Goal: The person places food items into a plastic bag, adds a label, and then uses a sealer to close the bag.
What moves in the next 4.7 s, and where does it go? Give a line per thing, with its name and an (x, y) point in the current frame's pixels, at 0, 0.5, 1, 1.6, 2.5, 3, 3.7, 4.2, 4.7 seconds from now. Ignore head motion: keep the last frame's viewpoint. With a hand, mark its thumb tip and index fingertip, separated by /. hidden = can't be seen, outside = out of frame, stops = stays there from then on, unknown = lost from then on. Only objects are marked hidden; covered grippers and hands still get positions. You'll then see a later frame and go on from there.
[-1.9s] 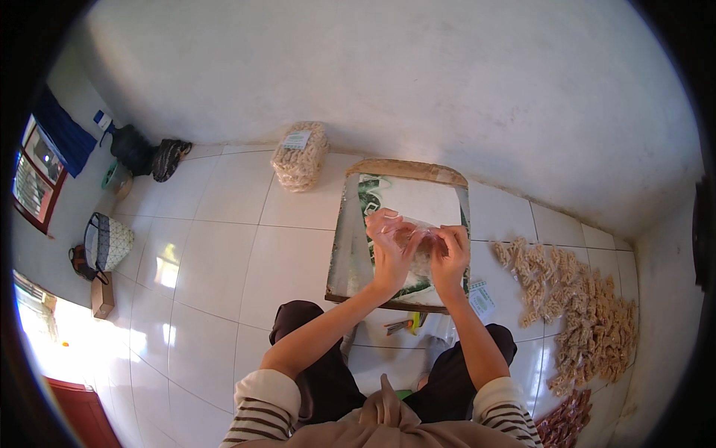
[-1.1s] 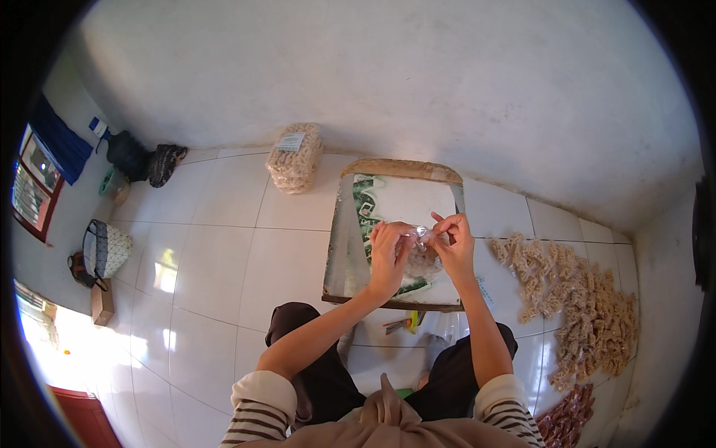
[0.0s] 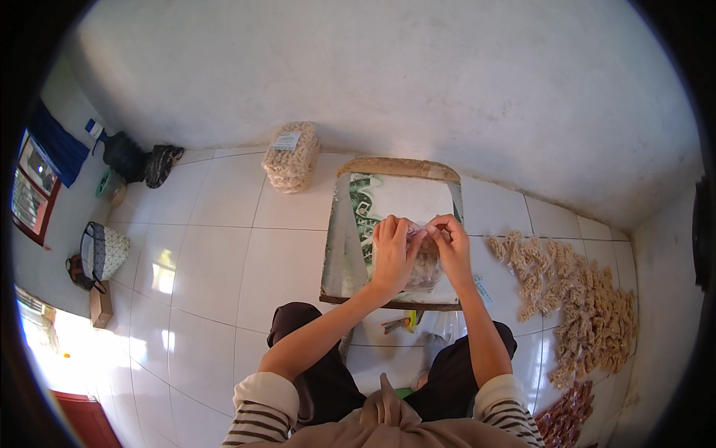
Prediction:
clear plastic bag of snacks: (422, 258) (417, 246) (421, 248) (424, 254) (426, 257) (408, 250) (400, 249) (401, 259) (394, 239)
left hand: (422, 234)/(414, 230) (409, 227)/(409, 211) (418, 231)/(419, 219) (421, 236)/(425, 228) (433, 242)/(431, 236) (404, 218)/(408, 213) (412, 244)/(425, 240) (426, 232)/(426, 219) (421, 235)/(422, 230)
right hand: (429, 228)/(430, 227) (428, 232)/(434, 215) (454, 229)/(463, 199) (440, 235)/(441, 228) (459, 213)/(447, 229) (448, 241)/(461, 218) (424, 247)/(413, 230) (430, 244)/(418, 225) (419, 242)/(414, 228)

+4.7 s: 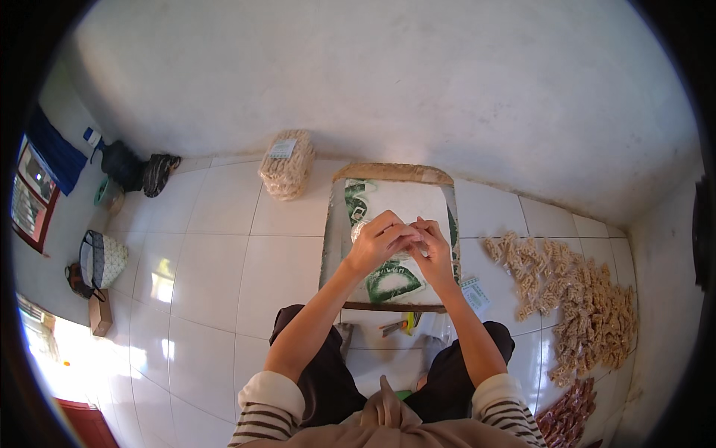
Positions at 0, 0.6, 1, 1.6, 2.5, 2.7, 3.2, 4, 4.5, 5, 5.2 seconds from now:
clear plastic bag of snacks: (388, 242) (394, 249) (400, 250) (392, 250) (390, 248) (388, 253) (392, 254) (394, 253) (392, 256) (389, 254) (393, 249)
left hand: (414, 238)/(415, 232) (417, 237)/(418, 232) (417, 239)/(416, 219) (379, 236)/(375, 226) (366, 227)/(371, 212) (381, 232)/(385, 225) (381, 222)/(379, 216) (397, 260)/(375, 228) (373, 223)/(366, 209) (347, 214)/(363, 225) (353, 213)/(366, 220)
right hand: (413, 244)/(407, 231) (415, 249)/(408, 237) (415, 241)/(409, 232) (416, 242)/(403, 227) (413, 234)/(408, 228) (409, 236)/(404, 230) (408, 236)/(399, 227) (407, 236)/(398, 226) (406, 241)/(395, 234) (400, 241)/(392, 232) (409, 239)/(399, 230)

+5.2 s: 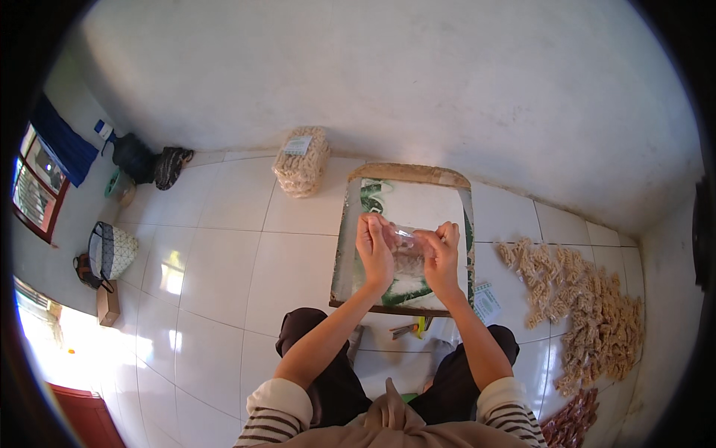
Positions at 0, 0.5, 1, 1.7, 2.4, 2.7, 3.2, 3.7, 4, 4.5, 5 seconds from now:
left hand: (369, 216)/(382, 224) (410, 233)/(396, 209) (401, 239)/(398, 240) (394, 238)/(396, 231) (411, 266)/(393, 231) (411, 261)/(404, 228) (398, 246)/(400, 235) (400, 246)/(395, 241) (403, 243)/(403, 228) (404, 239)/(403, 235) (409, 239)/(406, 237)
right hand: (425, 244)/(415, 235) (421, 238)/(419, 229) (410, 242)/(412, 234) (418, 238)/(413, 230) (414, 238)/(410, 232) (415, 241)/(411, 234) (418, 241)/(419, 217) (414, 244)/(414, 236) (417, 240)/(420, 238) (413, 237)/(416, 234) (418, 226)/(423, 234)

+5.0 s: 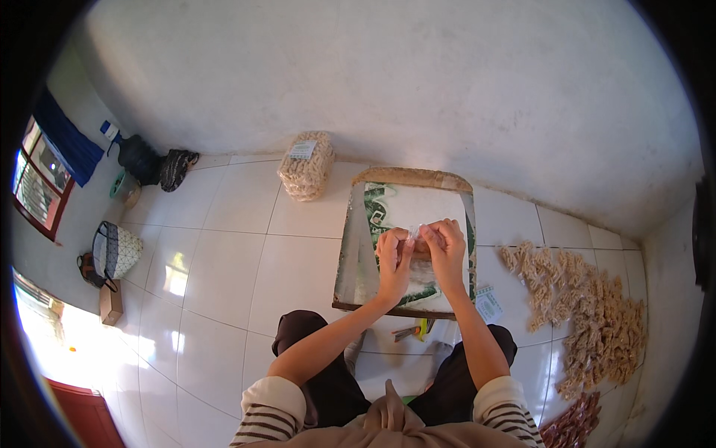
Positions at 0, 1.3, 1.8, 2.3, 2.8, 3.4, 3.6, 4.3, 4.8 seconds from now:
clear plastic bag of snacks: (420, 254) (431, 258) (429, 260) (434, 262) (428, 259) (418, 246) (417, 248) stops
left hand: (412, 241)/(409, 239) (425, 234)/(421, 228) (432, 239)/(420, 233) (432, 235)/(426, 232) (424, 229)/(417, 225) (419, 223)/(410, 221) (419, 227)/(414, 224) (418, 233)/(407, 220) (412, 231)/(408, 229)
right hand: (420, 228)/(425, 236) (448, 222)/(443, 224) (446, 226)/(443, 226) (453, 219)/(449, 228) (461, 222)/(457, 217) (429, 238)/(431, 212) (429, 239)/(427, 218) (435, 239)/(432, 229) (433, 235)/(430, 225)

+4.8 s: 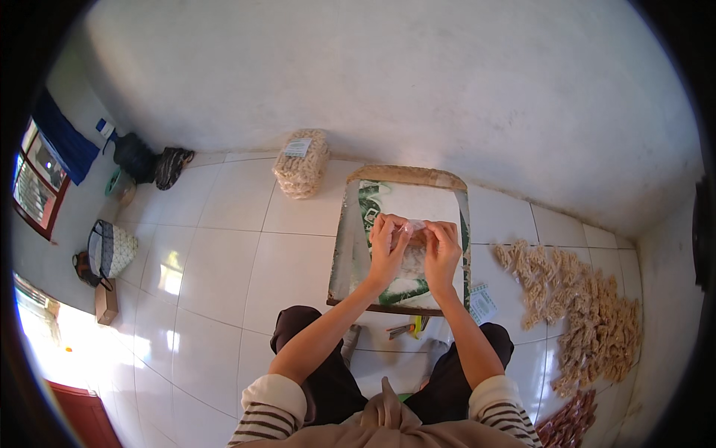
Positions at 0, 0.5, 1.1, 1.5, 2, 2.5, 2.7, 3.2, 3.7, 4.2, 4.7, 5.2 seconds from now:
clear plastic bag of snacks: (412, 250) (411, 250) (410, 249) (409, 249) (411, 251) (417, 252) (412, 251) (398, 230) (402, 236) (405, 237) stops
left hand: (406, 228)/(403, 226) (403, 227)/(401, 223) (411, 248)/(395, 227) (421, 260)/(409, 225) (411, 245)/(412, 216) (410, 240)/(414, 215) (409, 240)/(406, 214) (408, 232)/(407, 218) (406, 241)/(403, 231) (408, 237)/(403, 216) (412, 238)/(413, 224) (411, 232)/(409, 229)
right hand: (428, 232)/(425, 222) (421, 234)/(421, 224) (426, 231)/(427, 222) (423, 231)/(422, 224) (423, 237)/(419, 227) (425, 234)/(444, 230) (423, 235)/(441, 232) (416, 228)/(415, 206) (415, 232)/(419, 230) (416, 224)/(421, 226) (418, 222)/(423, 226) (419, 217)/(426, 217)

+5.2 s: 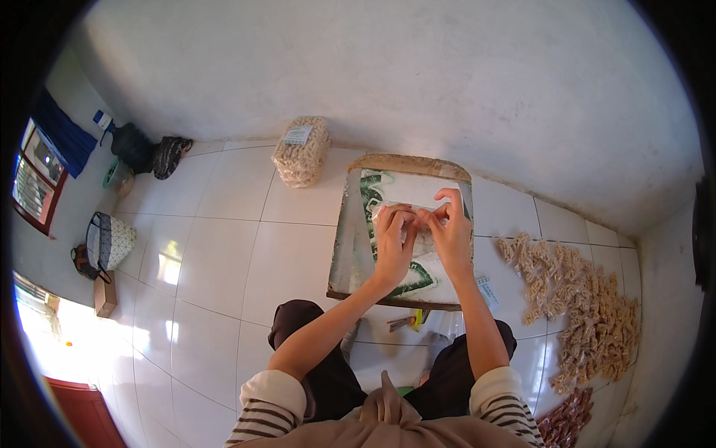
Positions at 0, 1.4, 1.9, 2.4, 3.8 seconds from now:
right hand: (425, 209)/(431, 208) (432, 231)/(431, 220) (432, 231)/(431, 224) (432, 226)/(431, 226) (428, 238)/(428, 223)

